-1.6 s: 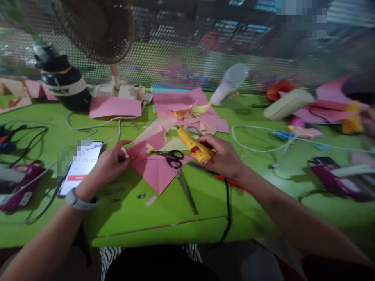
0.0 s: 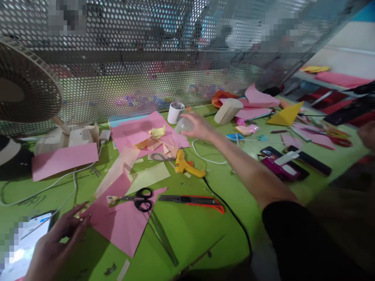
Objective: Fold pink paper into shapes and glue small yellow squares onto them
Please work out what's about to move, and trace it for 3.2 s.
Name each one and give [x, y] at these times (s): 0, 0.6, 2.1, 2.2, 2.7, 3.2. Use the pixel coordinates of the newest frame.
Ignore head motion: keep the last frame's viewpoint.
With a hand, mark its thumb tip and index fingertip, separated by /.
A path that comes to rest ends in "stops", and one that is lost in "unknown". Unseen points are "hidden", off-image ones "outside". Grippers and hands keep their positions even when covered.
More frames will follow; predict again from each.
cut pink paper piece: hidden [110, 196] [109, 205] stops
tall clear plastic lid: [184, 126] [186, 136] stops
white plastic cup: [175, 113] [175, 113] [119, 249] [118, 249] [91, 260] [99, 264]
right hand: [181, 131]/[180, 114] [172, 118]/[179, 94] [122, 263]/[126, 256] [122, 258]/[124, 255] outside/[78, 260] unknown

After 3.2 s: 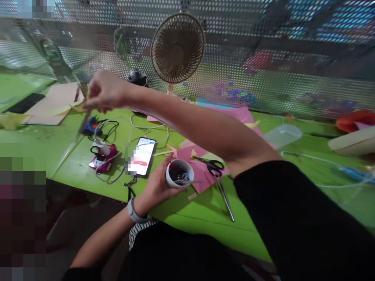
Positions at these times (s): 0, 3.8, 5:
tall clear plastic lid: [282, 137] [282, 137] [323, 122]
white plastic cup: [179, 174] [241, 156] [222, 152]
right hand: [84, 111]/[98, 117] [251, 178]/[271, 125] [322, 140]/[344, 86]

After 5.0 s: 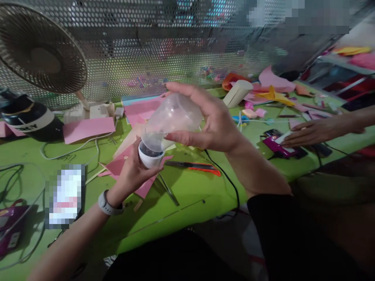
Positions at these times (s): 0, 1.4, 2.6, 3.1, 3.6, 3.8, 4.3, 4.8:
cut pink paper piece: [120, 162] [120, 162] [120, 162] [120, 162] [120, 162] [128, 159] stops
tall clear plastic lid: [173, 119] [163, 142] [195, 64] [192, 76] stops
white plastic cup: [151, 155] [156, 162] [185, 88] [185, 96] stops
left hand: [163, 166]/[146, 137] [160, 182]/[141, 150] [127, 176]/[123, 157] [122, 173]/[113, 154] unknown
right hand: [167, 142]/[159, 92] [142, 162]/[141, 127] [170, 87]/[174, 77] unknown

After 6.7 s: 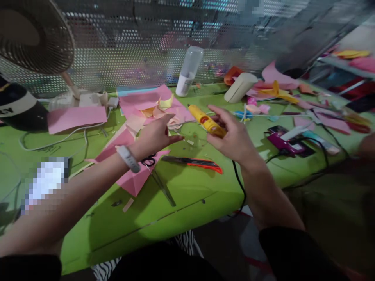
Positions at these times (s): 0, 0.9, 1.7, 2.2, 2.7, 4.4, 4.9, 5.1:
yellow hot glue gun: [207, 122] [233, 116] [133, 152] [130, 161] [130, 165] [133, 167] stops
cut pink paper piece: [114, 146] [114, 146] [107, 161] [115, 163] stops
left hand: [179, 136]/[173, 122] [117, 112]/[115, 106] [105, 169]/[103, 168] [108, 174]/[106, 174] [108, 175]/[108, 175] stops
right hand: [207, 136]/[206, 107] [214, 131]/[219, 128] [126, 170]/[131, 166] [124, 179]/[125, 173] [123, 183]/[120, 175] [125, 182]/[123, 174] [122, 183]/[126, 177] [123, 183]/[126, 177]

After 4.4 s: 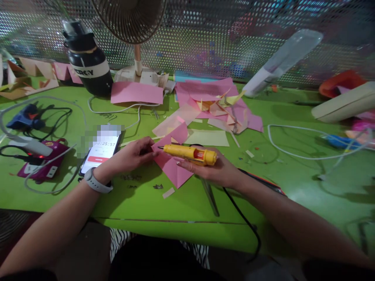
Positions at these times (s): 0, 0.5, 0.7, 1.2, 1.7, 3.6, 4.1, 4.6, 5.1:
yellow hot glue gun: [190, 154] [189, 155] [188, 155] [188, 155] [187, 156] [270, 149] [264, 157] stops
right hand: [178, 166]/[173, 157] [176, 166]/[175, 161] [177, 166]/[176, 161] [176, 166]/[176, 161] [175, 166]/[176, 160] [260, 157]/[271, 152] [272, 137]/[269, 137] [213, 150]/[210, 148] [253, 135]/[248, 136]

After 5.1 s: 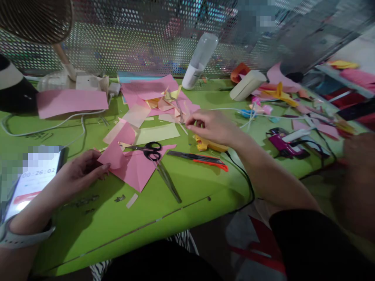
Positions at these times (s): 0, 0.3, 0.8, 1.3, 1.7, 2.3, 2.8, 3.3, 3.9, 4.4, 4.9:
cut pink paper piece: [117, 148] [120, 148] [118, 148] [119, 148] [111, 140] [92, 127] [108, 142] [109, 145] [112, 153] [114, 158] [114, 163]
left hand: [109, 168]/[109, 166] [110, 165]/[110, 163] [110, 165]/[110, 164] [110, 167]/[111, 166] [104, 163]/[104, 159] [92, 155]/[86, 153] [105, 166]/[104, 163] [105, 167]/[104, 166] [109, 170]/[107, 169] [110, 173]/[110, 175] [111, 174]/[108, 175]
right hand: [189, 128]/[187, 129] [207, 162]/[204, 158] [184, 152]/[183, 151] [197, 116]/[194, 118] [194, 110]/[192, 111] [176, 121]/[174, 123] [166, 139]/[167, 141] [167, 140]/[168, 143] [164, 142]/[165, 146] [152, 125]/[153, 128] [55, 139]/[50, 138]

